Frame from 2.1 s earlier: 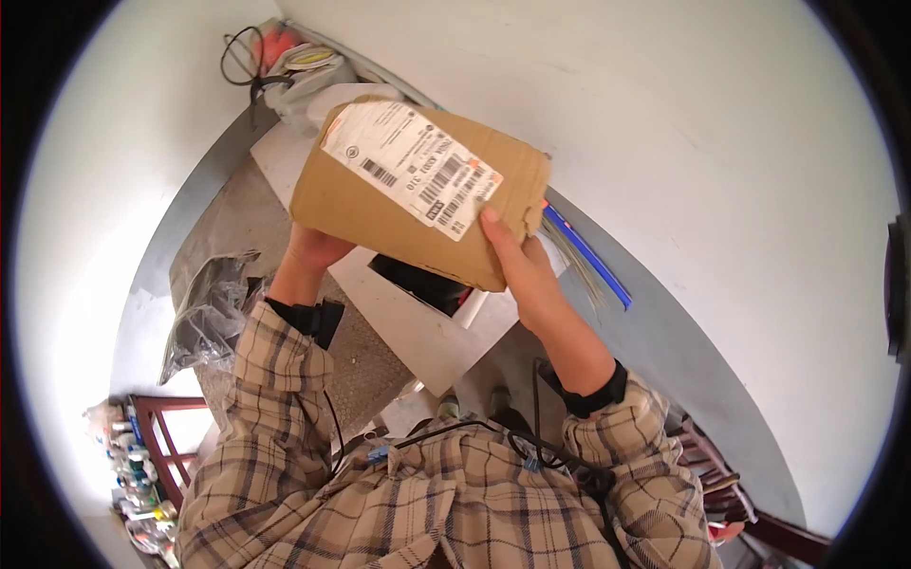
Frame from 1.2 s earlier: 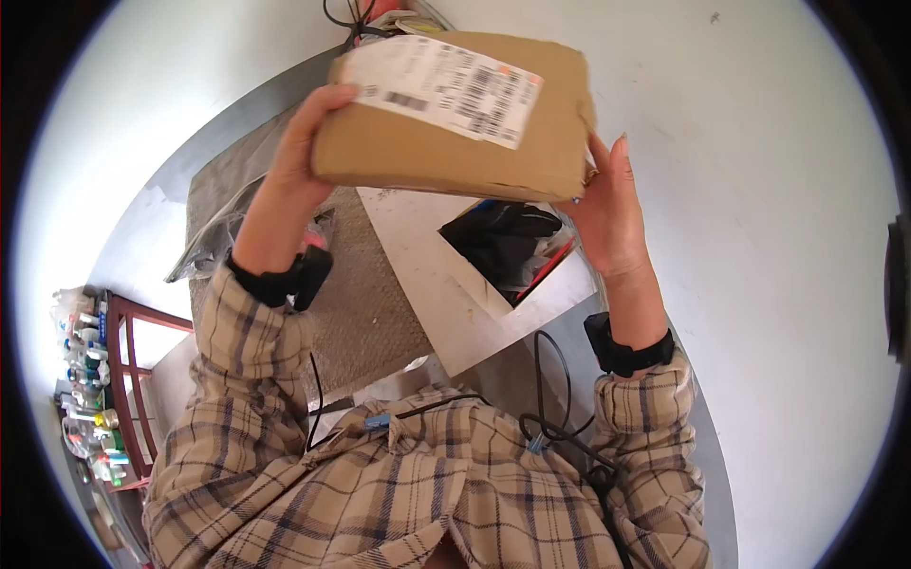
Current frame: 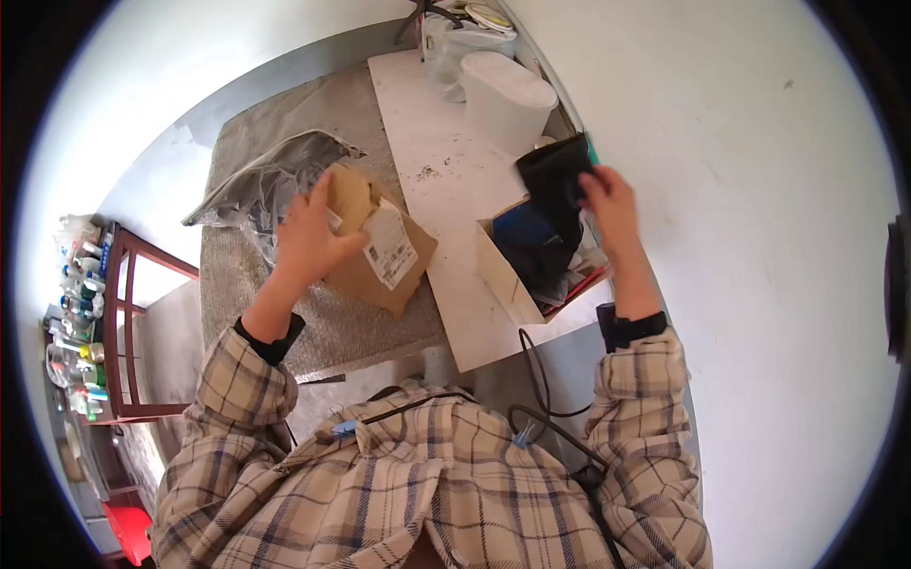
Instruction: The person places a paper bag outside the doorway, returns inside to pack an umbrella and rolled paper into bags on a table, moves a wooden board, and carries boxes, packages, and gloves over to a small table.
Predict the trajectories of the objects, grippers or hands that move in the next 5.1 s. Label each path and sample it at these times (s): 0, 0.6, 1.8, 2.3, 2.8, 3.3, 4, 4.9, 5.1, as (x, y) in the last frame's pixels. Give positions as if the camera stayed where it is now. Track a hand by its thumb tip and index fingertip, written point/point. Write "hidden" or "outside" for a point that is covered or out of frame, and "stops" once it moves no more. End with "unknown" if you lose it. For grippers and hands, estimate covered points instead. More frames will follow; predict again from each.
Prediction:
brown cardboard parcel with shipping label: (373, 245) (352, 254) (363, 297) (346, 245) (356, 240) (354, 255) (351, 252) (352, 250) (356, 241)
black gloves: (555, 185) (446, 206) (388, 237) (358, 269) (331, 308) (479, 262) (573, 239) stops
open paper bag filled with odds and ends: (538, 266) (538, 266) (538, 266) (538, 266) (538, 266) (538, 266) (538, 266) (639, 289) (640, 296)
left hand: (364, 239)/(329, 171) (330, 227)/(287, 194) (340, 321)/(307, 235) (315, 229)/(271, 199) (340, 219)/(283, 188) (313, 243)/(278, 207) (305, 237)/(275, 201) (303, 253)/(264, 215) (306, 229)/(268, 190)
right hand: (585, 170)/(583, 170) (479, 197)/(479, 183) (407, 257)/(398, 235) (372, 321)/(368, 304) (343, 331)/(341, 309) (503, 294)/(522, 262) (673, 288)/(682, 286) (602, 317)/(593, 301) (603, 318)/(597, 298)

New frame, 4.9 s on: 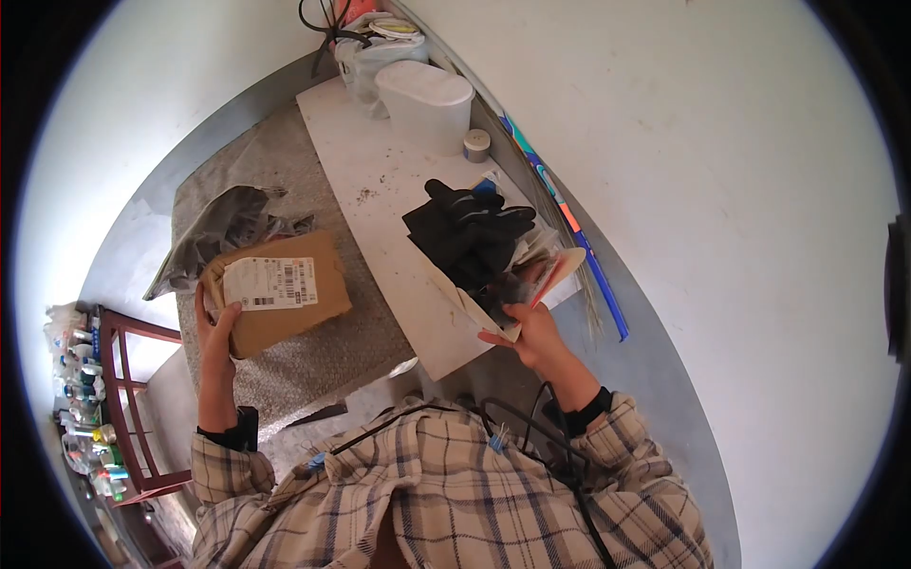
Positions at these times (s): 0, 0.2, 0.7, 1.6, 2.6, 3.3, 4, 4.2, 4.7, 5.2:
brown cardboard parcel with shipping label: (276, 292) (276, 284) (399, 183) (500, 317) outside outside outside outside outside outside
black gloves: (467, 232) (467, 232) (464, 239) (493, 364) outside outside outside outside outside outside
open paper bag filled with odds and ends: (501, 275) (501, 277) (502, 276) (521, 371) outside outside outside outside outside outside
left hand: (235, 303)/(205, 278) (231, 285)/(203, 258) (379, 194)/(334, 135) (448, 378)/(421, 303) outside outside outside outside outside outside
right hand: (507, 304)/(499, 289) (508, 304)/(504, 285) (518, 283)/(511, 278) (534, 404)/(526, 387) outside outside outside outside outside outside

